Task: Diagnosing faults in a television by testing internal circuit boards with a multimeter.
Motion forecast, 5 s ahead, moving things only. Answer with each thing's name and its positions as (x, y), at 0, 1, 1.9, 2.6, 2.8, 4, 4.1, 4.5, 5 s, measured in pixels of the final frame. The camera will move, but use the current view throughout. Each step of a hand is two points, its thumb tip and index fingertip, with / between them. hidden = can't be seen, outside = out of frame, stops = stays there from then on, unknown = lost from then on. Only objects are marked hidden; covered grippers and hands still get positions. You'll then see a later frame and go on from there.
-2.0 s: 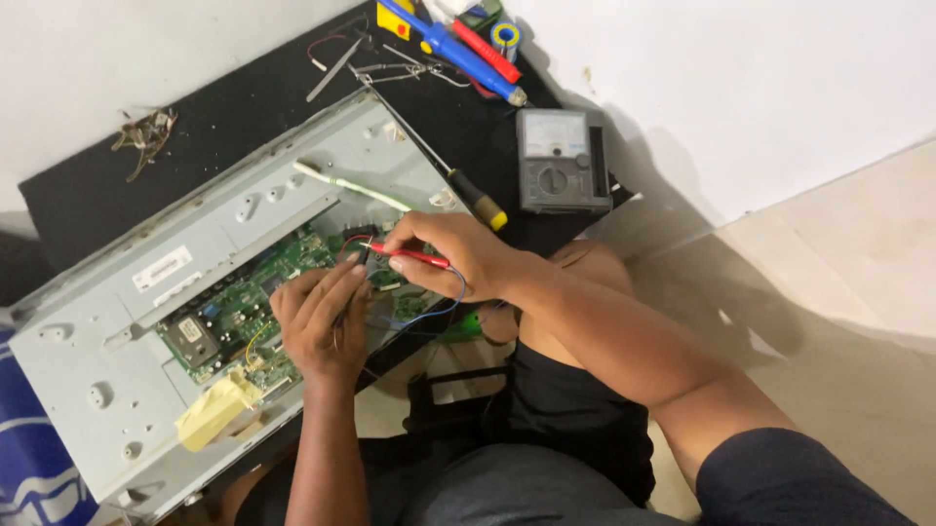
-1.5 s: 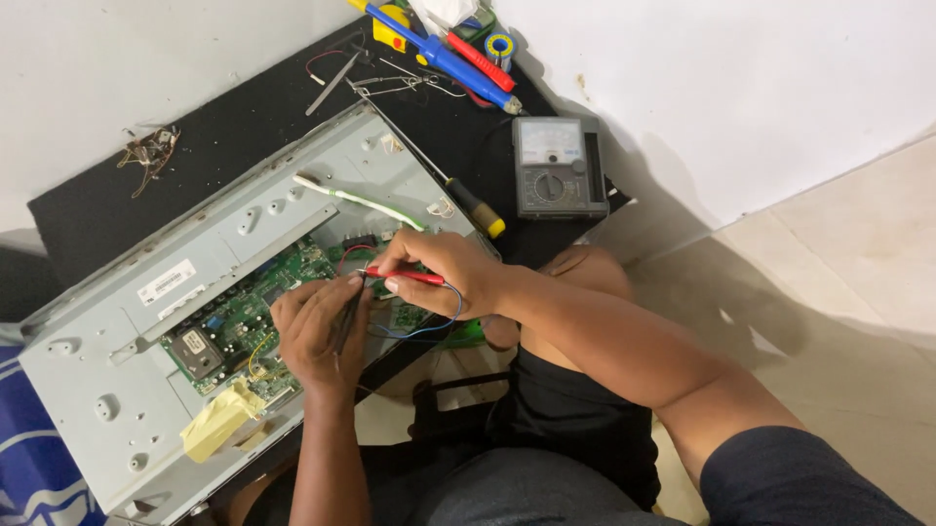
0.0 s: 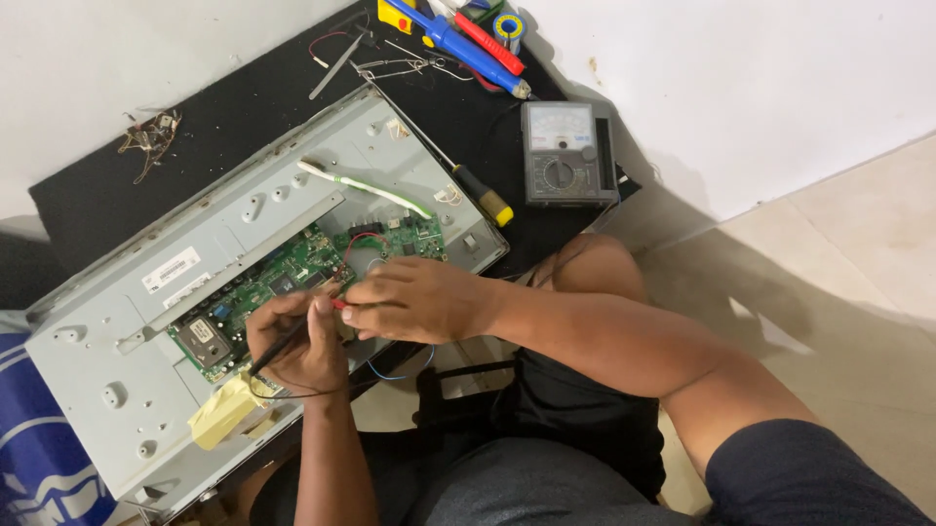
red multimeter probe: (344, 305) (369, 313) (374, 317) stops
left hand: (324, 298)/(295, 303) (329, 296)/(296, 309) (328, 299)/(296, 313) (331, 301)/(298, 316) (332, 300)/(298, 312) (335, 301)/(301, 311) (335, 302)/(300, 311) (337, 302)/(298, 312) (332, 301)/(302, 321)
right hand: (361, 331)/(348, 318) (554, 179)/(567, 167) (571, 176)/(572, 169) (564, 187)/(566, 175) (563, 187)/(562, 177) (560, 187)/(560, 172) (554, 184)/(556, 165) (526, 173)/(525, 161) (463, 219)/(463, 203)

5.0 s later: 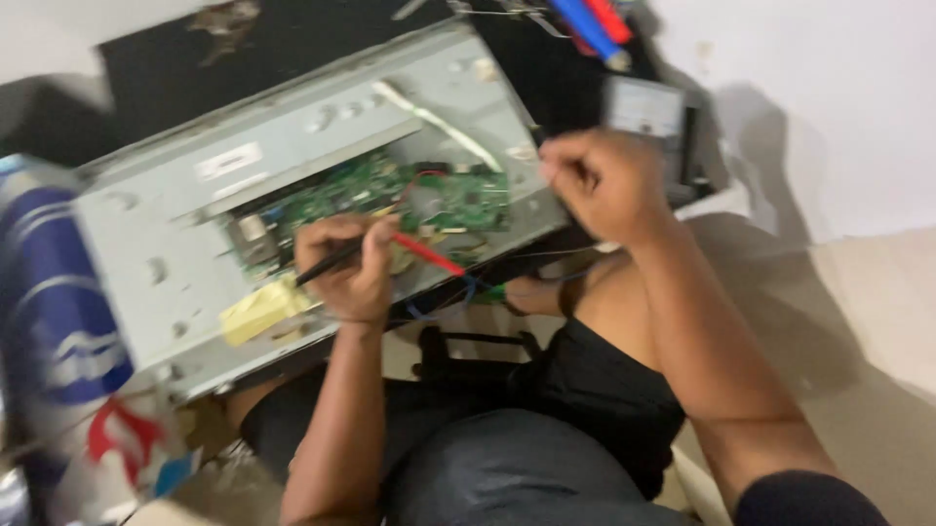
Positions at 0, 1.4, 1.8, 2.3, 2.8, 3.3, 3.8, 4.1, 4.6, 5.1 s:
red multimeter probe: (426, 253) (431, 254) (433, 298) (441, 310) (454, 315) (464, 314) (466, 315) (464, 313) (426, 309) (392, 302)
black multimeter probe: (331, 260) (368, 326) (386, 302) (424, 315) (458, 326) (470, 326) (472, 326) (469, 325) (420, 322) (358, 303)
left hand: (386, 221)/(350, 234) (373, 365)/(386, 279) (389, 315)/(390, 274) (400, 309)/(406, 297) (407, 315)/(413, 302) (417, 315)/(424, 302) (420, 316)/(425, 303) (416, 312)/(423, 300) (361, 300)/(369, 283) (320, 301)/(316, 281)
right hand: (545, 167)/(550, 150) (455, 282)/(458, 273) (471, 318)/(462, 303) (473, 330)/(479, 319) (723, 55)/(723, 54) (681, 113)/(683, 116) (667, 124)/(676, 122) (659, 104)/(675, 98) (388, 313)/(360, 308) (384, 337)/(364, 316)

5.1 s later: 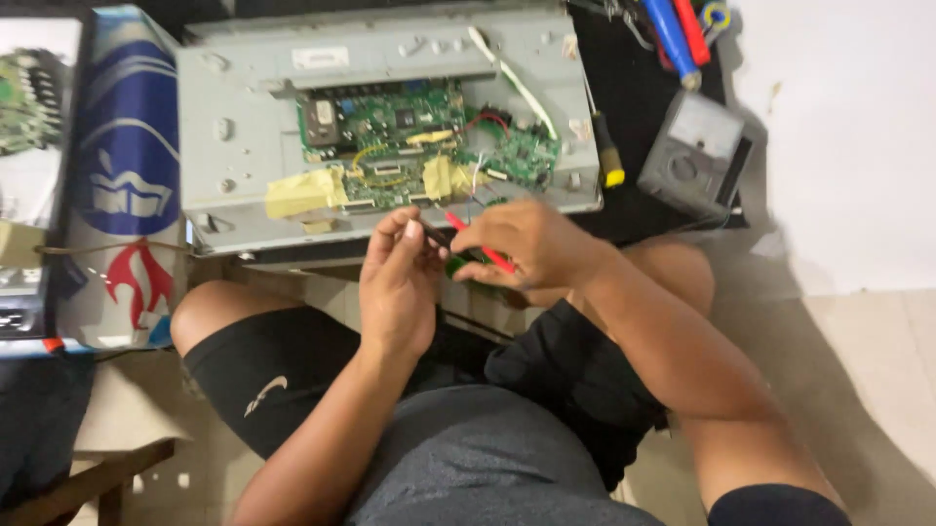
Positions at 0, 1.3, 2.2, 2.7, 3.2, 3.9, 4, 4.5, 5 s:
red multimeter probe: (481, 244) (569, 148) (567, 186) (559, 225) (559, 228) (556, 230) (555, 229) (551, 230) (541, 229)
black multimeter probe: (442, 241) (411, 257) (400, 231) (394, 225) (414, 226) (451, 234) (452, 232) (448, 222) (451, 214)
left hand: (412, 227)/(412, 211) (419, 244)/(427, 226) (429, 211)/(416, 199) (419, 204)/(411, 190) (439, 215)/(430, 202) (479, 217)/(476, 211) (479, 218)/(476, 213) (473, 214)/(473, 206) (477, 206)/(477, 202)
right hand: (464, 273)/(453, 249) (538, 152)/(546, 136) (543, 179)/(545, 174) (550, 218)/(546, 213) (548, 223)/(545, 217) (543, 220)/(541, 220) (542, 220)/(540, 220) (536, 221)/(534, 223) (526, 218)/(522, 220)

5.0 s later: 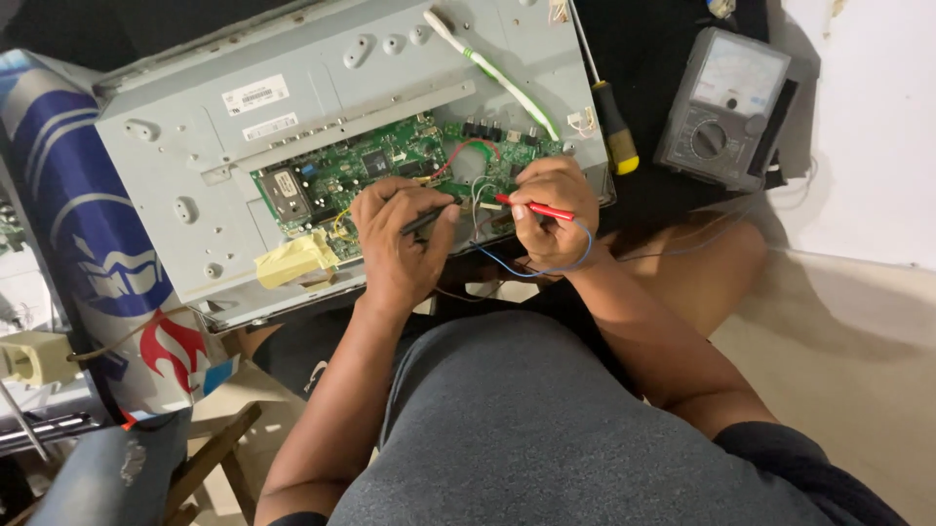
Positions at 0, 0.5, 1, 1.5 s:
black multimeter probe: (424, 219) (432, 213) (437, 209) (439, 200)
left hand: (453, 200)/(451, 195) (466, 196)/(459, 192) (472, 195)/(467, 193) (476, 190)/(470, 185)

